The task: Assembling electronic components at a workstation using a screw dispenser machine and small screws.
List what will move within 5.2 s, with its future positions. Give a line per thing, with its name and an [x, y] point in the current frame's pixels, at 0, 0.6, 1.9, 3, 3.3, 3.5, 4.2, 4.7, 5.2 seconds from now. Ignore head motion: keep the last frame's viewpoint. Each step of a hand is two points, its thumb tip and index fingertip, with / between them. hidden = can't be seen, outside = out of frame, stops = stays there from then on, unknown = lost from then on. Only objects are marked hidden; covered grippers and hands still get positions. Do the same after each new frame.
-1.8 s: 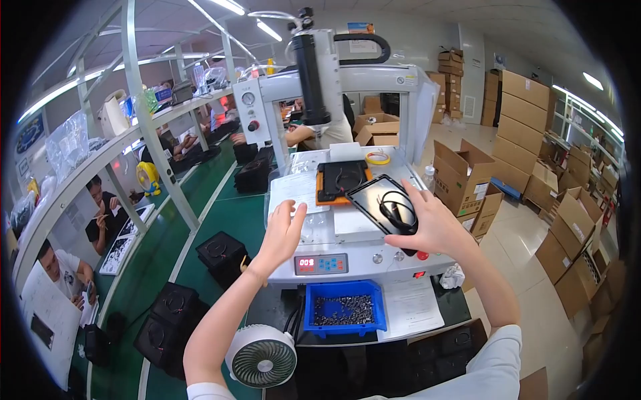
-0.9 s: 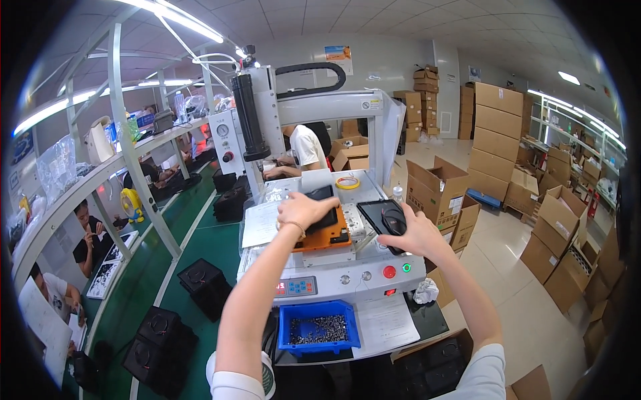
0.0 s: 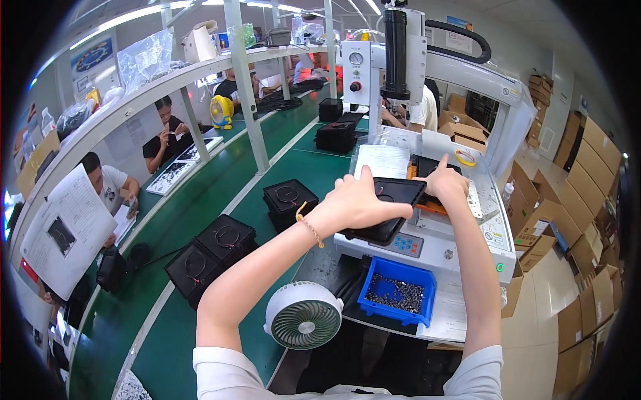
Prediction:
black panel with coiled cable: [386, 208] [388, 219] [421, 290] [391, 338] [387, 325] [361, 294] [336, 286] [336, 291] [334, 294]
left hand: [408, 214]/[358, 178] [406, 231]/[359, 175] [418, 325]/[405, 252] [367, 299]/[416, 321] [363, 320]/[404, 321] [332, 299]/[384, 285] [322, 287]/[359, 258] [329, 304]/[357, 262] [331, 309]/[355, 266]
right hand: [416, 182]/[451, 156] [410, 173]/[442, 148] [460, 288]/[446, 270] [407, 326]/[402, 317] [414, 332]/[423, 328] [445, 382]/[454, 370] [370, 349]/[369, 347] [364, 346]/[367, 349] [360, 341]/[360, 344]

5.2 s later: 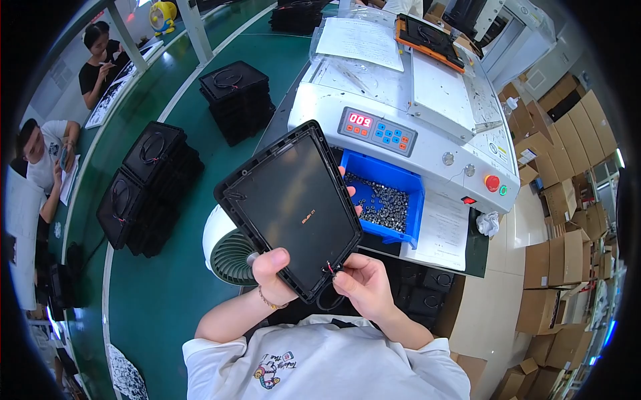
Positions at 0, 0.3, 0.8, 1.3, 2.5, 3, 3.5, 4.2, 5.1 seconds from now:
black panel with coiled cable: [290, 210] [289, 218] [288, 224] [139, 340] [152, 390] hidden hidden hidden hidden
black panel with coiled cable: [232, 80] [232, 80] [232, 80] [232, 80] [232, 80] [218, 78] [313, 134] [342, 175] [330, 168]
small metal fastener: hidden hidden hidden hidden hidden [380, 197] [416, 222] [359, 241] [355, 237]
left hand: [284, 249]/[320, 168] [284, 256]/[321, 172] [253, 238]/[313, 165] [117, 360]/[120, 334] [215, 90]/[203, 94] [196, 87]/[205, 90] [248, 160]/[277, 123] [334, 191]/[321, 154] [323, 186]/[312, 153]
right hand: [331, 273]/[332, 276] [333, 276]/[337, 273] [370, 281]/[340, 264] [408, 194]/[405, 190] [378, 202]/[381, 199] [383, 198]/[387, 193] [421, 218]/[426, 213] [361, 253]/[365, 239] [354, 251]/[378, 211]

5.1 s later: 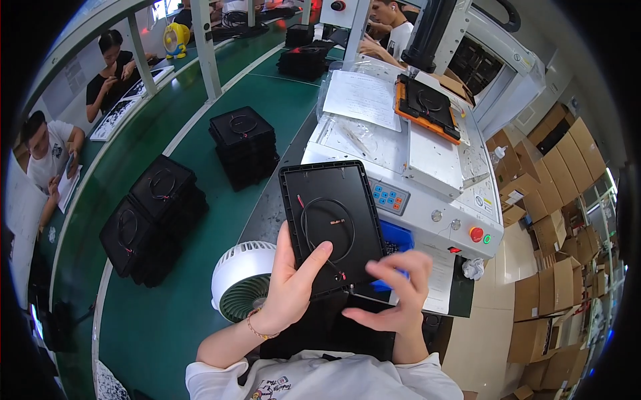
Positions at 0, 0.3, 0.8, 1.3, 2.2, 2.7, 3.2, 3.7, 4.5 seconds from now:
black panel with coiled cable: [428, 105] [428, 105] [428, 105] [428, 105] [440, 124] [364, 100] [311, 138] [354, 179] [417, 267]
black panel with coiled cable: [332, 227] [331, 237] [337, 243] [461, 233] [505, 195] [434, 123] [429, 126] [437, 109] [437, 109]
left hand: [326, 244]/[316, 213] [341, 261]/[317, 219] [347, 268]/[333, 236] [357, 206]/[352, 190] [457, 135]/[413, 81] [382, 117]/[314, 55] [329, 158]/[271, 91] [343, 203]/[299, 116] [389, 309]/[404, 209]
right hand: [349, 299]/[372, 267] [340, 310]/[374, 208] [335, 304]/[362, 219] [447, 290]/[482, 202] [485, 218]/[520, 183] [395, 123]/[449, 108] [416, 107]/[455, 100] [480, 250]/[502, 237] [449, 253]/[419, 236]

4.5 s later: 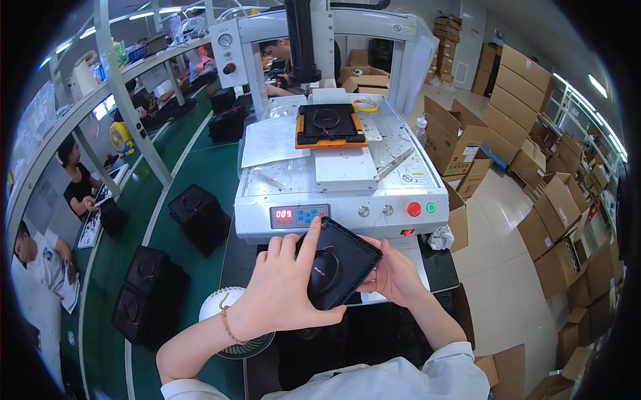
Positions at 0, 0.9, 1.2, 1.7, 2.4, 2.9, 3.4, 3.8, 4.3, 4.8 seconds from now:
black panel with coiled cable: [335, 263] [335, 319] [337, 315] [252, 277] [241, 287] [244, 289] [252, 293] [252, 295] [168, 390] outside
left hand: [338, 307]/[311, 221] [272, 294]/[336, 299] [280, 296]/[345, 303] [225, 288]/[273, 248] [223, 306]/[256, 251] [231, 317]/[258, 253] [237, 316]/[274, 260] [221, 303]/[271, 259] outside/[151, 385] outside
right hand: [387, 238]/[355, 236] [359, 288]/[346, 281] [353, 307]/[353, 302] [379, 378]/[372, 373] [305, 327]/[302, 329] [303, 330]/[303, 329] [304, 328]/[304, 325] [328, 328]/[308, 319] [373, 256]/[360, 263] [341, 268]/[332, 259]

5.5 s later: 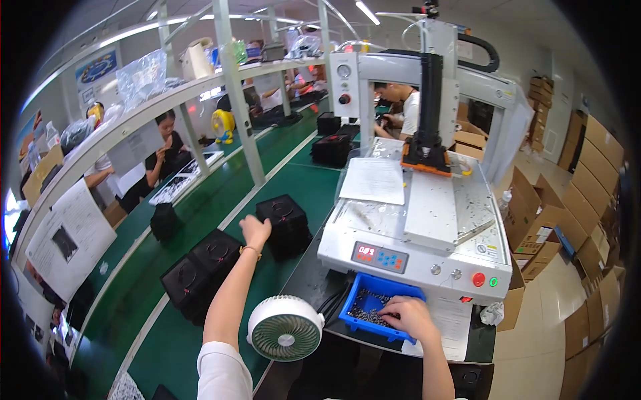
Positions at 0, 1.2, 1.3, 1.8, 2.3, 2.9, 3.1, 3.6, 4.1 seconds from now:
black panel with coiled cable: [280, 210] [345, 272] [351, 279] [350, 282] [346, 280] [343, 278] [338, 277] [338, 283] [364, 293]
small metal fastener: hidden [420, 314] [416, 323] [371, 334] [359, 333] [362, 333] [363, 331] hidden hidden
left hand: [267, 219]/[254, 220] [330, 291]/[319, 254] [339, 299]/[327, 261] [345, 300]/[333, 265] [344, 296]/[336, 265] [346, 295]/[335, 267] [345, 294]/[334, 266] [347, 291]/[340, 271] [369, 320]/[360, 291]
right hand: [385, 318]/[383, 313] [415, 316]/[419, 305] [414, 323]/[420, 311] [378, 338]/[376, 329] [365, 338]/[359, 327] [362, 338]/[365, 329] [361, 339]/[367, 328] [393, 303]/[403, 266] [361, 340]/[393, 269]

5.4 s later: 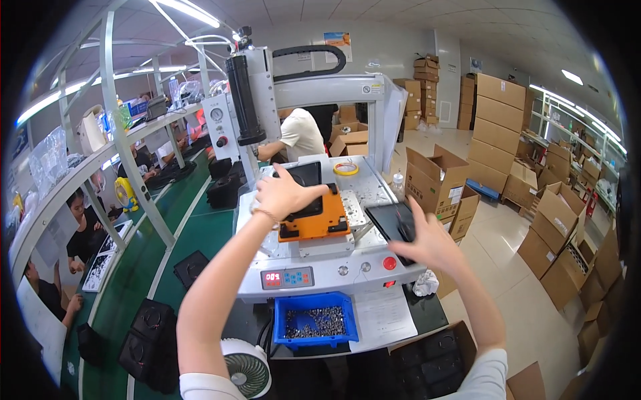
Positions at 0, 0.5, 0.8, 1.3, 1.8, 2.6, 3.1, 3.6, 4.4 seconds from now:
black panel with coiled cable: [301, 189] [227, 250] [232, 257] [255, 272] [298, 301] [343, 344] [326, 359] [297, 337] [252, 329]
black panel with coiled cable: [398, 229] [306, 201] stops
left hand: [325, 191]/[272, 167] [250, 259]/[201, 219] [251, 268]/[206, 231] [272, 287]/[230, 240] [312, 327]/[269, 261] [263, 323]/[298, 308] [284, 334]/[348, 337] [272, 332]/[323, 322] [238, 344]/[259, 296]
right hand: [391, 246]/[414, 199] [290, 215]/[322, 182] [286, 207]/[316, 179] [409, 263]/[410, 248] [392, 282]/[399, 261] [395, 305]/[373, 297] [358, 330]/[345, 322] [357, 359]/[357, 354] [309, 374]/[303, 369]

